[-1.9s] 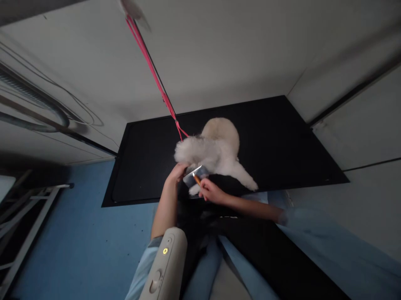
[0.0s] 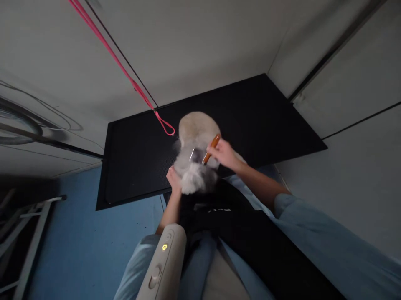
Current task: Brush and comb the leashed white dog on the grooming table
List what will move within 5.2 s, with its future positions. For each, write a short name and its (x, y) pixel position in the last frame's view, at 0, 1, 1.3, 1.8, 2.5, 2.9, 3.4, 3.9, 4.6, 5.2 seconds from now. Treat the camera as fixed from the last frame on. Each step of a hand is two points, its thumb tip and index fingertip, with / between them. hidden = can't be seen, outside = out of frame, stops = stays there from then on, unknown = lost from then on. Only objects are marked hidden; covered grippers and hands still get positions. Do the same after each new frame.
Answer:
slicker brush with orange wooden handle: (206, 155) (223, 132) (224, 136) (226, 144) (224, 162) (234, 144) (221, 145) (220, 166) (211, 133) (225, 128)
small fluffy white dog: (198, 150) (202, 153) (203, 153) (203, 152) (204, 152) (204, 151) (205, 150) (205, 150) (206, 151) (208, 149)
left hand: (174, 168)/(179, 172) (195, 178)/(193, 174) (202, 180)/(196, 174) (206, 180)/(200, 176) (210, 182)/(203, 177) (213, 183)/(207, 180) (224, 187)/(222, 178) (230, 186)/(231, 179) (233, 184)/(231, 172) (218, 159)/(204, 149)
right hand: (208, 150)/(211, 149) (214, 141)/(216, 139) (216, 145)/(217, 142) (224, 150)/(225, 147) (226, 157)/(225, 154) (232, 151)/(230, 147) (222, 144)/(221, 142) (214, 154)/(217, 151) (207, 139)/(210, 137) (221, 128)/(223, 126)

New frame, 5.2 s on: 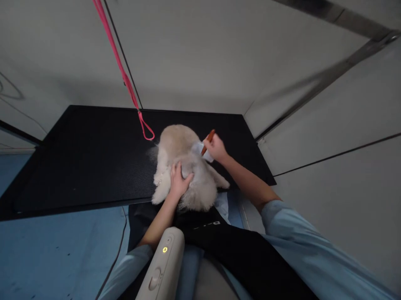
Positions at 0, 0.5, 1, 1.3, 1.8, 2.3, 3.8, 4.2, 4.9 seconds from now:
slicker brush with orange wooden handle: (205, 147) (196, 159) (196, 171) (202, 172) (221, 166) (220, 177) (204, 184) (228, 165) (203, 179)
left hand: (192, 174)/(181, 162) (195, 183)/(189, 173) (204, 197)/(209, 191) (196, 195)/(189, 188) (200, 194)/(196, 189) (189, 188)/(190, 187) (182, 189)/(179, 183) (185, 192)/(181, 186) (192, 198)/(185, 189)
right hand: (202, 146)/(204, 145) (198, 150)/(199, 148) (196, 156)/(197, 154) (203, 161)/(204, 158) (219, 170)/(219, 167) (222, 178)/(221, 175) (209, 179)/(210, 176) (225, 168)/(225, 165) (207, 172)/(208, 169)

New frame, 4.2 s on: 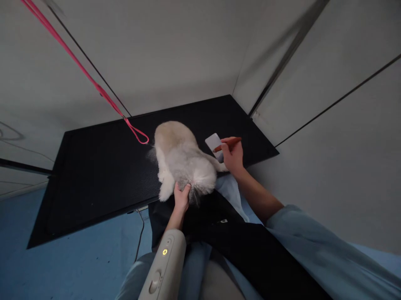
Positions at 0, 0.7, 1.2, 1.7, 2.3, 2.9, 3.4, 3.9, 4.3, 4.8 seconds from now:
slicker brush with orange wooden handle: (220, 146) (201, 166) (207, 154) (199, 171) (202, 173) (202, 169) (214, 148) (207, 165) (217, 153) (202, 158)
left hand: (188, 183)/(184, 178) (197, 186)/(188, 181) (198, 187)/(189, 181) (199, 189)/(190, 181) (199, 190)/(189, 181) (197, 188)/(189, 181) (197, 188)/(188, 181) (194, 187)/(187, 181) (195, 189)/(185, 181) (196, 196)/(188, 184)
right hand: (218, 149)/(218, 146) (202, 158)/(203, 155) (206, 154)/(208, 151) (202, 156)/(204, 155) (201, 159)/(206, 157) (205, 160)/(206, 158) (211, 151)/(213, 149) (210, 160)/(211, 159) (216, 152)/(216, 151) (202, 151)/(205, 151)

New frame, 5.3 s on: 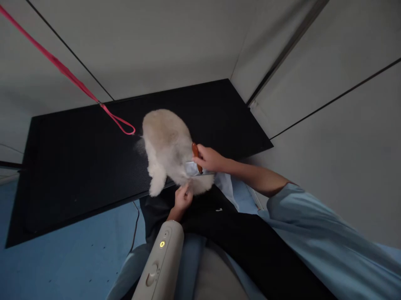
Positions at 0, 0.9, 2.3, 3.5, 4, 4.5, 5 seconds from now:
slicker brush with orange wooden handle: (195, 163) (203, 154) (196, 165) (166, 156) (179, 170) (205, 151) (217, 155)
left hand: (189, 190)/(192, 182) (189, 188)/(191, 179) (187, 190)/(189, 185) (203, 186)/(204, 176) (203, 186)/(208, 180) (187, 180)/(185, 174) (195, 171)/(197, 172)
right hand: (194, 153)/(197, 150) (204, 149)/(206, 148) (196, 152)/(199, 151) (165, 159)/(167, 154) (173, 164)/(177, 157) (202, 150)/(202, 146) (218, 154)/(217, 152)

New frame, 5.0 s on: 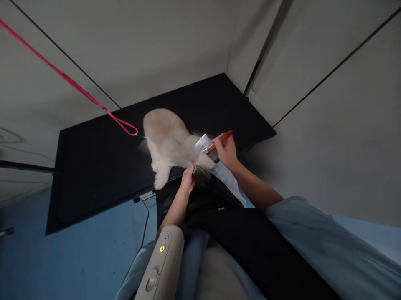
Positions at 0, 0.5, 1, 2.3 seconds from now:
slicker brush with orange wooden handle: (212, 144) (202, 161) (217, 144) (223, 140)
left hand: (194, 163)/(197, 164) (189, 162)/(195, 165) (189, 161)/(193, 165) (198, 170)/(193, 175)
right hand: (213, 143)/(212, 142) (206, 153)/(207, 150) (217, 144)/(218, 139) (224, 137)/(224, 136)

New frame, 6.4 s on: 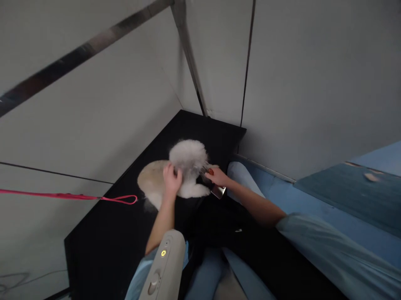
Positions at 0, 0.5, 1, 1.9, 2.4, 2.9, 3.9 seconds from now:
slicker brush with orange wooden handle: (214, 185) (224, 215) (203, 164) (192, 170) (179, 187) (192, 145) (150, 161)
small fluffy white dog: (171, 174) (172, 175) (167, 186) hidden hidden (160, 180) (153, 178)
left hand: (180, 170)/(180, 170) (191, 166)/(194, 164) (174, 198)/(177, 196) unknown
right hand: (205, 173)/(211, 176) (215, 209)/(221, 214) (195, 175)/(198, 171) (188, 179)/(192, 176) (183, 176)/(185, 174) (187, 155)/(191, 154) (146, 152)/(148, 149)

